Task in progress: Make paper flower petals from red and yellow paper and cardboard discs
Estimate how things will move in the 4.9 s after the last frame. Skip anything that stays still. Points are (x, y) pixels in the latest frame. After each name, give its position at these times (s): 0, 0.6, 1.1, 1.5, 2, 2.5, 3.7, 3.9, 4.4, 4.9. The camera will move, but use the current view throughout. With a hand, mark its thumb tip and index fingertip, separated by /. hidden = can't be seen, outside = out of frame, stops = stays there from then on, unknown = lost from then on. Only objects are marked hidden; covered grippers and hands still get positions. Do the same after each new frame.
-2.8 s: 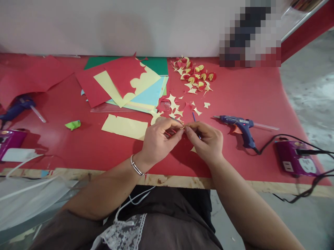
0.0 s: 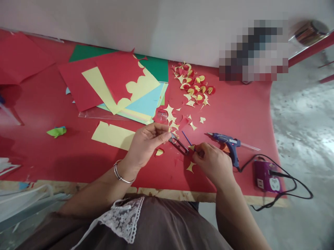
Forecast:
thin blue pen refill: (187, 140) (181, 136) (177, 138) (177, 141) (178, 142) (189, 130) (198, 143) (198, 143) (192, 143) (196, 142)
small yellow paper strip: (170, 132) (173, 134) (173, 137) (171, 143) (170, 145) (166, 135) (175, 146) stops
left hand: (174, 134)/(168, 131) (177, 137)/(172, 135) (178, 138)/(173, 137) (177, 132)/(170, 143) (178, 137)/(173, 138) (172, 126)/(166, 126) (177, 138)/(178, 138) (177, 137)/(178, 138) (182, 146)/(178, 138) (181, 138)/(176, 144)
right hand: (198, 154)/(199, 155) (190, 140)/(189, 144) (188, 142)/(186, 145) (188, 144)/(186, 148) (187, 145)/(187, 150) (202, 135)/(208, 128) (190, 139)/(189, 149) stops

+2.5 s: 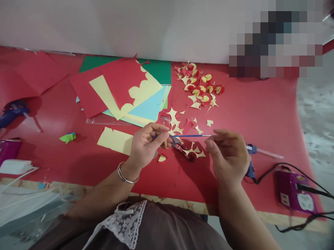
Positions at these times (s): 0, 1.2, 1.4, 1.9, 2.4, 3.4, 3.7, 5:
thin blue pen refill: (191, 136) (201, 151) (201, 151) (195, 150) (199, 150) (202, 154) stops
small yellow paper strip: (166, 142) (176, 153) (175, 154) (178, 151) (178, 154) (180, 157) (178, 158) (177, 158)
left hand: (172, 132)/(167, 132) (178, 145)/(180, 144) (178, 144)/(179, 144) (183, 155)/(180, 145) (182, 145)/(177, 151) (184, 158)/(176, 151) stops
right hand: (207, 141)/(214, 134) (193, 147)/(192, 157) (192, 148)/(191, 157) (193, 147)/(191, 156) (193, 145)/(192, 156) (191, 150)/(191, 161) (189, 151)/(191, 161) (188, 153)/(189, 161)

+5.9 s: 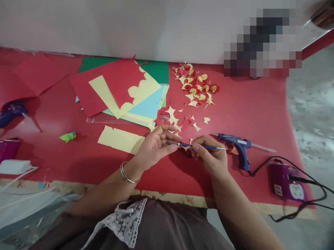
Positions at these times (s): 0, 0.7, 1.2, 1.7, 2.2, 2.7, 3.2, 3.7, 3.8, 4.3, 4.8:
thin blue pen refill: (198, 146) (208, 149) (189, 170) stops
small yellow paper strip: (178, 145) (165, 130) (172, 138) (176, 141) (179, 143) (179, 143) (179, 144) (178, 142) (177, 142) (177, 142) (172, 149)
left hand: (180, 146)/(176, 132) (168, 131)/(162, 129) (175, 139)/(169, 137) (179, 142)/(174, 138) (181, 146)/(176, 139) (181, 147)/(177, 139) (179, 149)/(175, 140) (180, 148)/(176, 140) (178, 148)/(175, 141) (178, 145)/(175, 140) (162, 153)/(164, 152)
right hand: (193, 144)/(191, 152) (204, 144)/(206, 157) (197, 149)/(211, 162) (179, 144)/(177, 142) (181, 144)/(179, 146) (179, 144)/(179, 146) (178, 144)/(177, 144) (178, 144)/(177, 144) (178, 144)/(177, 145) (179, 143)/(178, 145) (175, 148)/(174, 150)

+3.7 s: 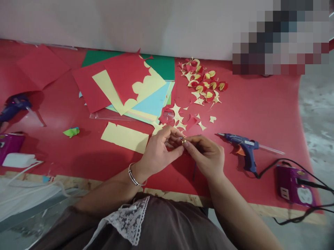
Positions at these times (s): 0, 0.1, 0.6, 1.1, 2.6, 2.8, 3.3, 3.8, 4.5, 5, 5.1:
small yellow paper strip: (183, 141) (183, 141) (183, 141) (176, 147) hidden hidden hidden hidden hidden hidden hidden
red and yellow paper petal: hidden hidden hidden (166, 151) (178, 143) (179, 145) (183, 148) (182, 150) (177, 150) (174, 154) (173, 156)
left hand: (185, 147)/(181, 139) (184, 147)/(181, 140) (183, 144)/(180, 138) (166, 151)/(169, 151) (176, 144)/(167, 141) (176, 145)/(167, 142) (178, 145)/(176, 146) (178, 150)/(175, 147) (173, 147)/(173, 145) (172, 152)/(173, 147) (171, 155)/(173, 147)
right hand: (184, 142)/(182, 143) (184, 143)/(182, 144) (184, 142)/(183, 144) (180, 147)/(178, 149) (185, 146)/(182, 145) (186, 146)/(183, 146) (187, 147)/(185, 149) (186, 149)/(184, 151) (183, 151)/(181, 152) (181, 153)/(178, 155) (180, 154)/(178, 157)

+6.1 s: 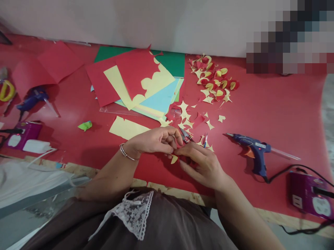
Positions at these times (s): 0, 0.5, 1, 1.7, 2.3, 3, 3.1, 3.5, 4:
red and yellow paper petal: (175, 158) (176, 156) (178, 155) (177, 153) (182, 151) stops
left hand: (173, 155)/(180, 147) (184, 147)/(181, 142) (181, 158)/(185, 138) (182, 155)/(186, 139) (185, 153)/(182, 138) (179, 152)/(177, 149) (179, 152)/(177, 149) (180, 154)/(180, 148) (180, 155)/(177, 150)
right hand: (182, 158)/(175, 156) (183, 157)/(177, 154) (183, 157)/(181, 154) (182, 158)/(183, 157) (184, 156)/(185, 155) stops

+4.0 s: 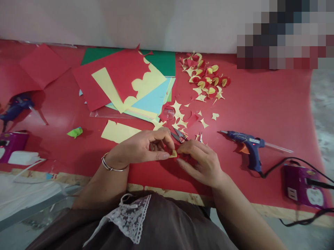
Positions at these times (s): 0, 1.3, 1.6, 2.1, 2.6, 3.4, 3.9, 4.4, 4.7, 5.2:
left hand: (173, 158)/(171, 152) (171, 155)/(170, 153) (170, 156)/(170, 155) (170, 160)/(170, 153) (170, 159)/(169, 156) stops

